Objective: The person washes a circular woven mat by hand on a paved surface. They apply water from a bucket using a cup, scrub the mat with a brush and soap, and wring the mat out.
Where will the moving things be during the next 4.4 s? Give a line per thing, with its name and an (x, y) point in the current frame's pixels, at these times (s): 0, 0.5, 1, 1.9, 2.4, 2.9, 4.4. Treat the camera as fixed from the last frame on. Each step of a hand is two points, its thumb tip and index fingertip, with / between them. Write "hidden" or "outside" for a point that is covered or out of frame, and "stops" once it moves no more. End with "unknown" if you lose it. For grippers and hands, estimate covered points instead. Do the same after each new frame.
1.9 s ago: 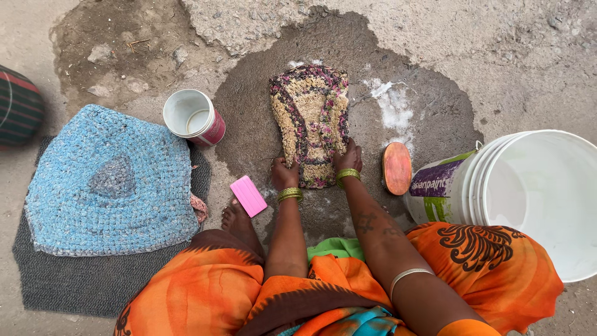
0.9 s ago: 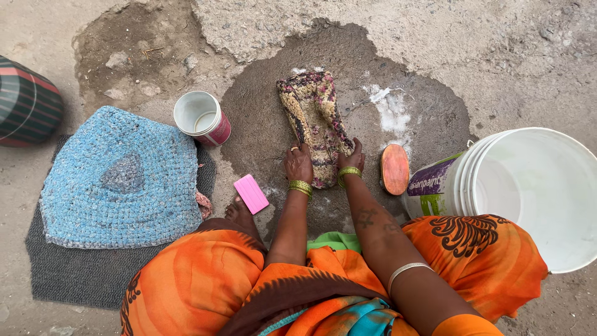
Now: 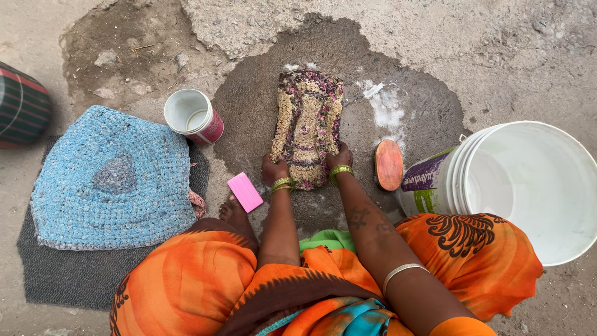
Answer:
beige and maroon woven mat: (307, 126) (301, 116) (303, 122) (307, 119) (314, 108) (326, 34) (288, 124)
left hand: (279, 159)/(267, 152) (305, 159)/(299, 144) (300, 157)/(295, 149) (311, 144)/(302, 133) (319, 133)/(301, 133) (314, 64)/(292, 43) (216, 92)/(222, 89)
right hand: (328, 154)/(344, 140) (315, 153)/(312, 141) (308, 154)/(322, 138) (314, 140)/(326, 137) (324, 123)/(334, 130) (327, 38)/(365, 10) (301, 160)/(303, 134)

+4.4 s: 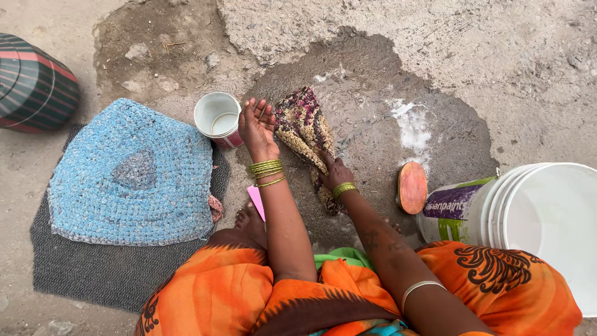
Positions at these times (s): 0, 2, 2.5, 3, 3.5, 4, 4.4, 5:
beige and maroon woven mat: (308, 138) (314, 108) (285, 155) (292, 146) (288, 143) (298, 134) (289, 132) (294, 149)
right hand: (317, 176)/(322, 150) (354, 187)/(365, 170) (299, 204)/(315, 179) (299, 195)/(311, 186) (293, 182)/(314, 177) (306, 159)/(317, 166) (297, 166)/(308, 171) (316, 159)/(282, 154)

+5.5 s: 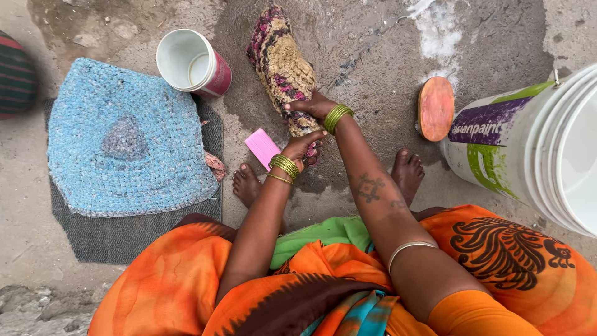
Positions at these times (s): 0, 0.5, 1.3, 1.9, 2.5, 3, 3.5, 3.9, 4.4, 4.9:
beige and maroon woven mat: (285, 75) (287, 70) (291, 70) (291, 67) outside (277, 59) outside (292, 57) outside (297, 53)
left hand: (324, 133)/(322, 138) (331, 130)/(316, 121) (333, 134)/(304, 130) (336, 143)/(300, 127) (223, 34)/(193, 3) (197, 74)/(187, 55) (216, 67)/(213, 59) (220, 65)/(216, 56) (217, 60)/(215, 54) (232, 71)/(228, 65)
right hand: (288, 105)/(316, 91) (292, 114)/(313, 89) (298, 108)/(335, 91) (303, 125)/(333, 86) outside (285, 107)/(306, 73) outside (295, 104)/(316, 72) outside (302, 104)/(319, 65)

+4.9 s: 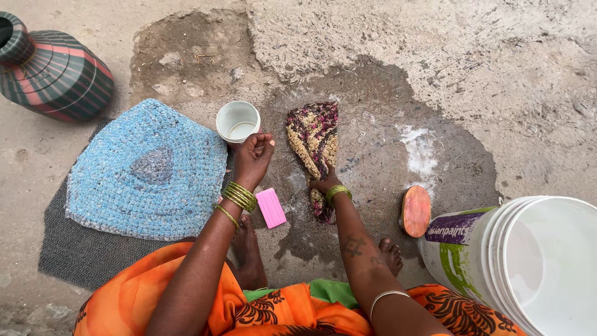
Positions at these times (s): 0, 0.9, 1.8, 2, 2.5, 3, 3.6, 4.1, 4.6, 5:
beige and maroon woven mat: (314, 147) (320, 142) (315, 146) (314, 143) (316, 149) (314, 163) (311, 165) (312, 163) (311, 157) (307, 157)
left hand: (273, 142)/(270, 139) (319, 207)/(304, 193) (321, 206)/(300, 189) (321, 204)/(297, 191) (320, 190)/(299, 191) (323, 199)/(301, 202) (315, 194)/(295, 201) (312, 199)/(306, 199) (314, 200)/(304, 208) (314, 186)/(291, 198)
right hand: (309, 184)/(328, 160) (309, 181)/(335, 158) (308, 178)/(337, 165) (310, 173)/(338, 165) (325, 192)/(337, 182) (321, 211)/(334, 189) (329, 193)/(329, 200) (319, 200)/(324, 203) (310, 195)/(337, 191) (326, 192)/(327, 192)

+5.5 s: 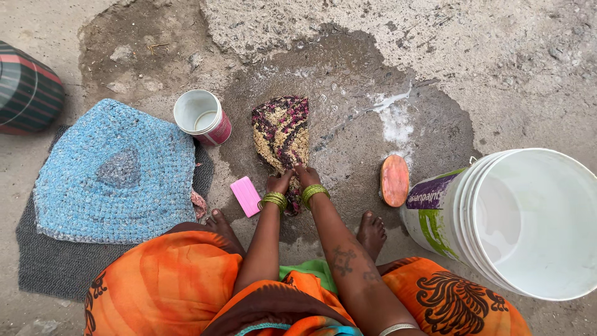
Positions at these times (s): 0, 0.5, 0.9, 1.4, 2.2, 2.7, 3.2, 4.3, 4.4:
beige and maroon woven mat: (283, 139) (301, 113) (324, 50) (289, 124) (304, 108) (295, 133) (300, 132) (300, 120) (319, 100)
left hand: (293, 169)/(274, 180) (320, 133)/(301, 122) (324, 93)/(291, 53) (308, 151)/(283, 144) (304, 146)/(278, 141) (304, 166)/(275, 169) (280, 154)/(289, 163) (280, 146)/(292, 147) (274, 146)/(285, 146)
right hand: (296, 162)/(302, 167) (322, 125)/(316, 131) (325, 79)/(329, 67) (311, 146)/(313, 151) (306, 138)/(309, 135) (307, 161)/(311, 161) (309, 160)/(316, 164) (317, 132)/(337, 126) (335, 104)/(358, 95)

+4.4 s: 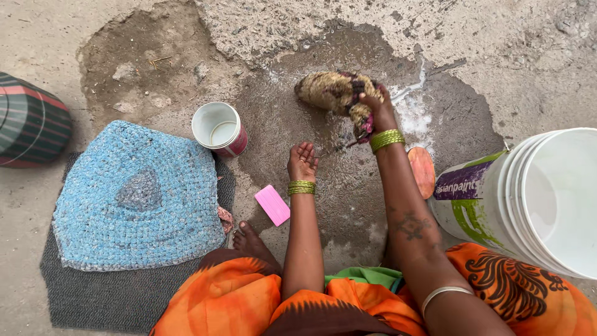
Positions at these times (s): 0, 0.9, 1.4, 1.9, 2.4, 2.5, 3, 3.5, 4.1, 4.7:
beige and maroon woven mat: (341, 96) (296, 131) (295, 128) (292, 124) (297, 125) (294, 126) (296, 123) (301, 117) (301, 115) (293, 130)
left hand: (293, 146)/(304, 145) (285, 163)/(291, 162) (299, 166)/(292, 168) (305, 159)/(281, 163) (332, 158)/(301, 150) (331, 161)/(301, 152) (329, 162)/(305, 144) (327, 153)/(306, 137) (329, 153)/(306, 140) (322, 168)/(304, 156)
right hand: (360, 99)/(381, 87) (314, 190)/(332, 153) (305, 189)/(331, 151) (319, 174)/(327, 151) (309, 179)/(317, 160) (311, 179)/(317, 159) (311, 184)/(317, 156) (310, 183)/(313, 152) (310, 182)/(316, 149) (313, 185)/(315, 162)

